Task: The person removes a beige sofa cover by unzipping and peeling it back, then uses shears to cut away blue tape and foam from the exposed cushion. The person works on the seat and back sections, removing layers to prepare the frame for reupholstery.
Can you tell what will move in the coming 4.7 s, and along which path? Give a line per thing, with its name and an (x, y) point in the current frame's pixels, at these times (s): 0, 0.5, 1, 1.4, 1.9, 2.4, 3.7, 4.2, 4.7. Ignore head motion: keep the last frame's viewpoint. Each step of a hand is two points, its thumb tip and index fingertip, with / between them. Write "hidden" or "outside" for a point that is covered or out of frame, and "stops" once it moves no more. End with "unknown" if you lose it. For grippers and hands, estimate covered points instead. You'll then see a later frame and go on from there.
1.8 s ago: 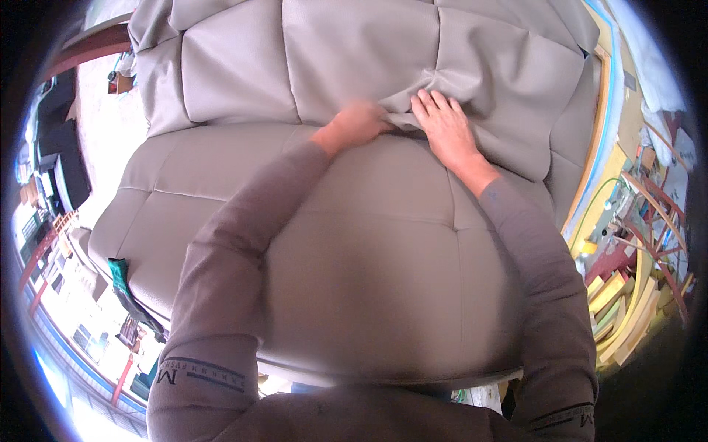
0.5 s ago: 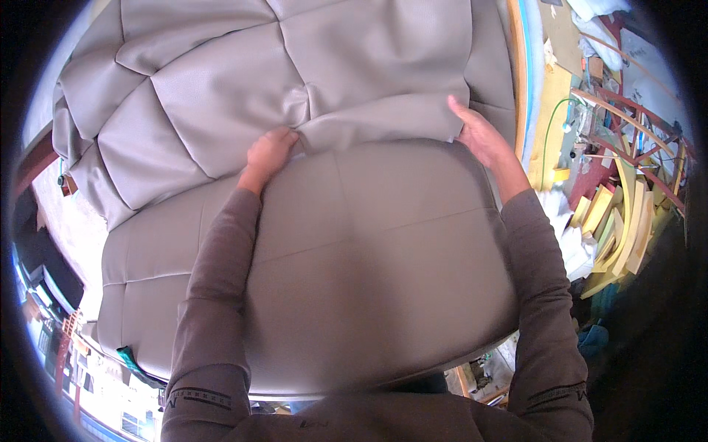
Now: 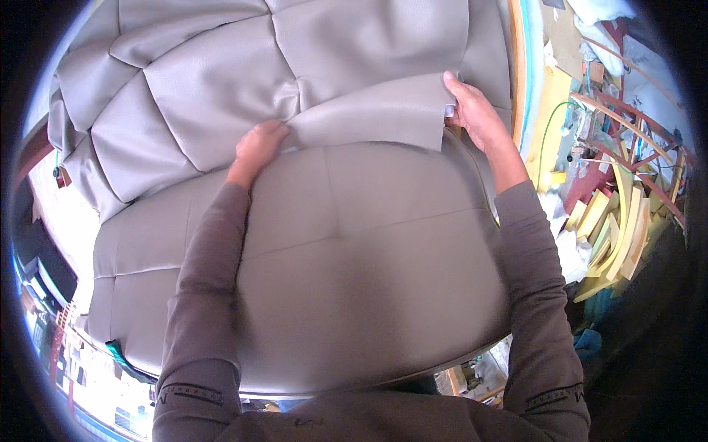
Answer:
beige quilted sofa cover: (238, 55) (241, 55) (241, 56) (242, 58) (244, 59) (235, 52) (222, 30) stops
left hand: (289, 129)/(280, 127) (285, 128)/(279, 128) (286, 129)/(279, 132) (286, 129)/(280, 130) (287, 128)/(282, 133) (290, 148)/(277, 127) (285, 317)/(282, 298) stops
right hand: (446, 73)/(436, 86) (448, 79)/(436, 91) (445, 95)/(442, 91) (448, 104)/(439, 97) (448, 102)/(437, 94) (465, 145)/(463, 137) (456, 267)/(456, 260) stops

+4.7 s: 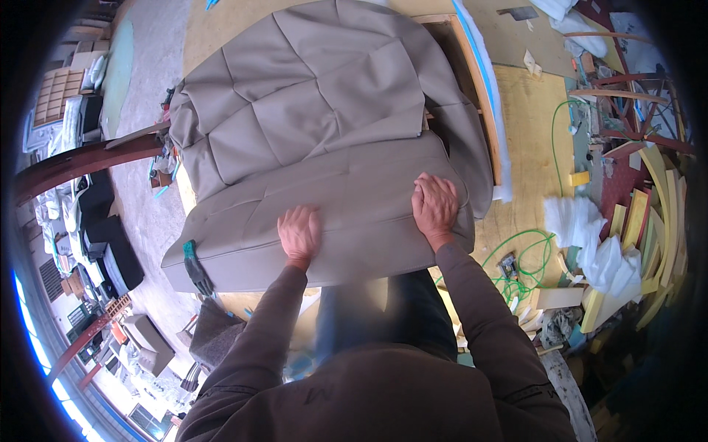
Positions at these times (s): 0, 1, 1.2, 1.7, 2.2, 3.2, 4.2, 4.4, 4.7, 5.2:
shears with yellow and red handles: hidden hidden hidden hidden (175, 153) (175, 153) (183, 149) (173, 152) (146, 169) (183, 325)
left hand: (314, 214)/(316, 210) (323, 216)/(323, 213) (325, 211)/(323, 210) (332, 213)/(328, 208) (254, 331)/(254, 324) (171, 311)/(175, 309) (189, 159)/(186, 160) (174, 157)/(177, 160) (149, 180)/(155, 181) (176, 306)/(180, 306)
right hand: (420, 187)/(420, 183) (430, 186)/(428, 181) (433, 181)/(431, 176) (449, 169)/(451, 164) (252, 215)/(264, 195) (178, 247)/(182, 244) (196, 281)/(201, 295) (188, 274)/(194, 289) (192, 261)/(196, 276) (203, 342)/(205, 333)

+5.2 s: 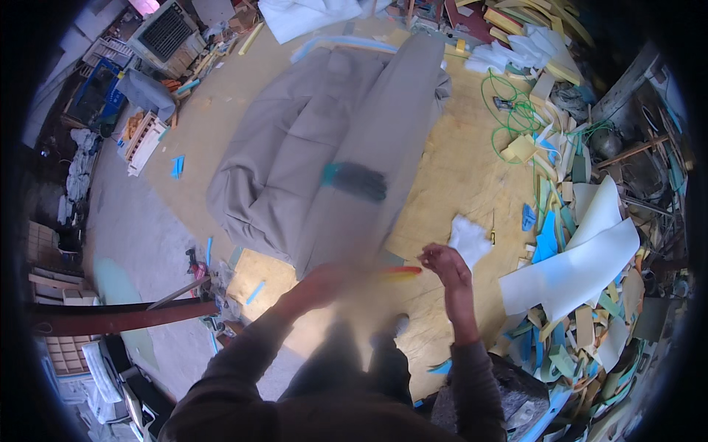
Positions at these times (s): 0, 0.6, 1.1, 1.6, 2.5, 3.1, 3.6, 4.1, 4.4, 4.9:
beige quilted sofa cover: (288, 144) (288, 144) (288, 144) (288, 144) (308, 144) (302, 158) (309, 166) (312, 154) (314, 148) (316, 146)
shears with yellow and red handles: (387, 273) (494, 214) (523, 123) (477, 59) (410, 28) (403, 31) (364, 77) (363, 70) (371, 57) (380, 59)
left hand: (355, 281)/(360, 276) (462, 214)/(462, 212) (441, 104)/(438, 96) (401, 88)/(387, 80) (373, 85)/(375, 83) (354, 84)/(353, 79) (363, 98)/(361, 98) (373, 87)/(374, 96) (371, 84)/(374, 86) (367, 79)/(371, 82)
right hand: (431, 264)/(421, 255) (482, 237)/(482, 218) (518, 146)/(513, 139) (479, 75)/(474, 70) (418, 44)/(418, 42) (415, 44)/(415, 44) (367, 84)/(367, 81) (366, 81)/(365, 78) (370, 64)/(375, 68) (386, 68)/(393, 72)

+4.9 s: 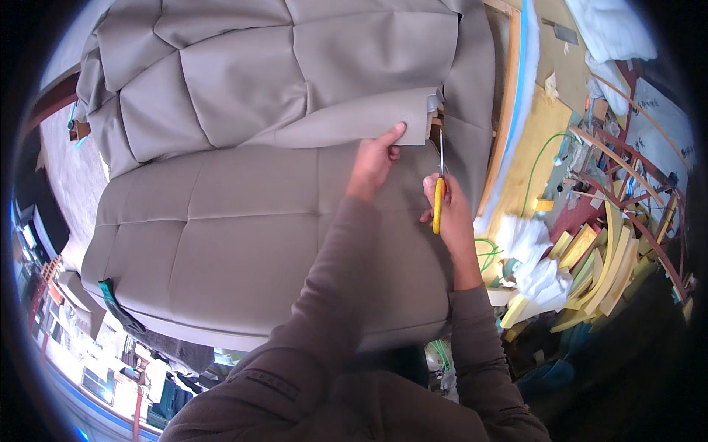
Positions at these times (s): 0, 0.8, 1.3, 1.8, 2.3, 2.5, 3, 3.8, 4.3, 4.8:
shears with yellow and red handles: (440, 180) (417, 166) (417, 167) (419, 167) (417, 161) (418, 160) (417, 158) (418, 156) (416, 155) (412, 155)
left hand: (400, 126)/(398, 133) (407, 125)/(408, 132) (406, 126)/(407, 131) (408, 125)/(409, 133) (409, 126)/(408, 134) (409, 126)/(408, 134) (408, 129)/(410, 134) (407, 135)/(411, 139) stops
right hand: (425, 182)/(430, 183) (404, 167)/(421, 171) (402, 168)/(417, 175) (405, 168)/(413, 174) (404, 161)/(413, 173) (404, 159)/(412, 174) (404, 158)/(411, 171) (402, 158)/(407, 166) stops

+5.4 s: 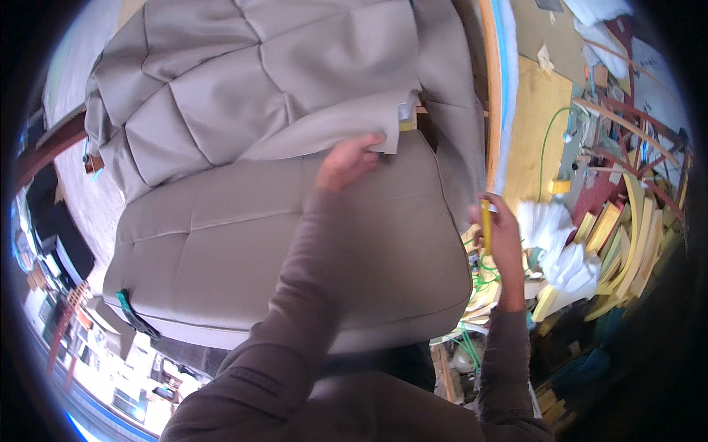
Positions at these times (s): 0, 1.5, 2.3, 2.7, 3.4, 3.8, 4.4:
beige quilted sofa cover: (243, 72) (236, 79) (245, 84) (245, 85) (254, 94) (249, 93) (249, 98)
left hand: (374, 136)/(377, 142) (283, 146)/(288, 137) (291, 151)/(299, 143) (299, 154)/(302, 149) (317, 159)/(318, 161) (298, 166)/(293, 168) (322, 168)/(323, 167)
right hand: (471, 210)/(478, 200) (365, 133)/(343, 104) (324, 150)/(322, 135) (338, 140)/(332, 141) (344, 150)/(341, 152) stops

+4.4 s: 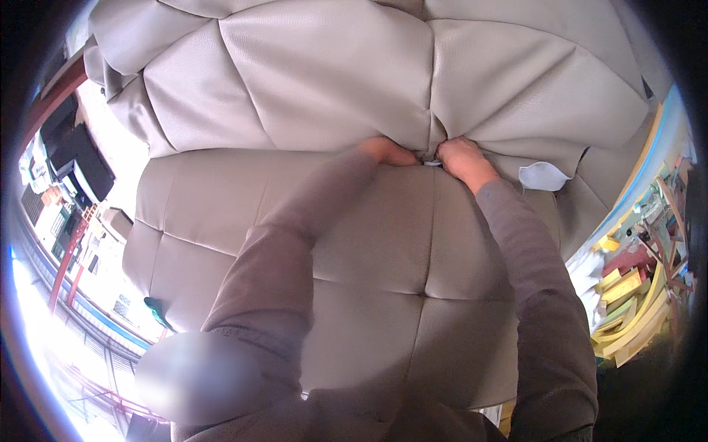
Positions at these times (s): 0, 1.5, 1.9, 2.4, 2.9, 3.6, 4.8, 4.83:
beige quilted sofa cover: (337, 42) (328, 46) (332, 48) (332, 47) (325, 49) (334, 43) (330, 35) (329, 35)
left hand: (419, 165)/(416, 157) (494, 173)/(484, 167) (497, 180)/(493, 177) (497, 181)/(494, 179) (483, 188)/(477, 187) (503, 184)/(504, 183) (505, 188)/(499, 188) (505, 189)/(499, 189)
right hand: (448, 157)/(444, 154) (510, 176)/(499, 168) (505, 172)/(502, 168) (500, 176)/(500, 173) (551, 183)/(545, 193) (542, 169)/(549, 184) (551, 183)/(556, 192) (551, 181)/(554, 192)

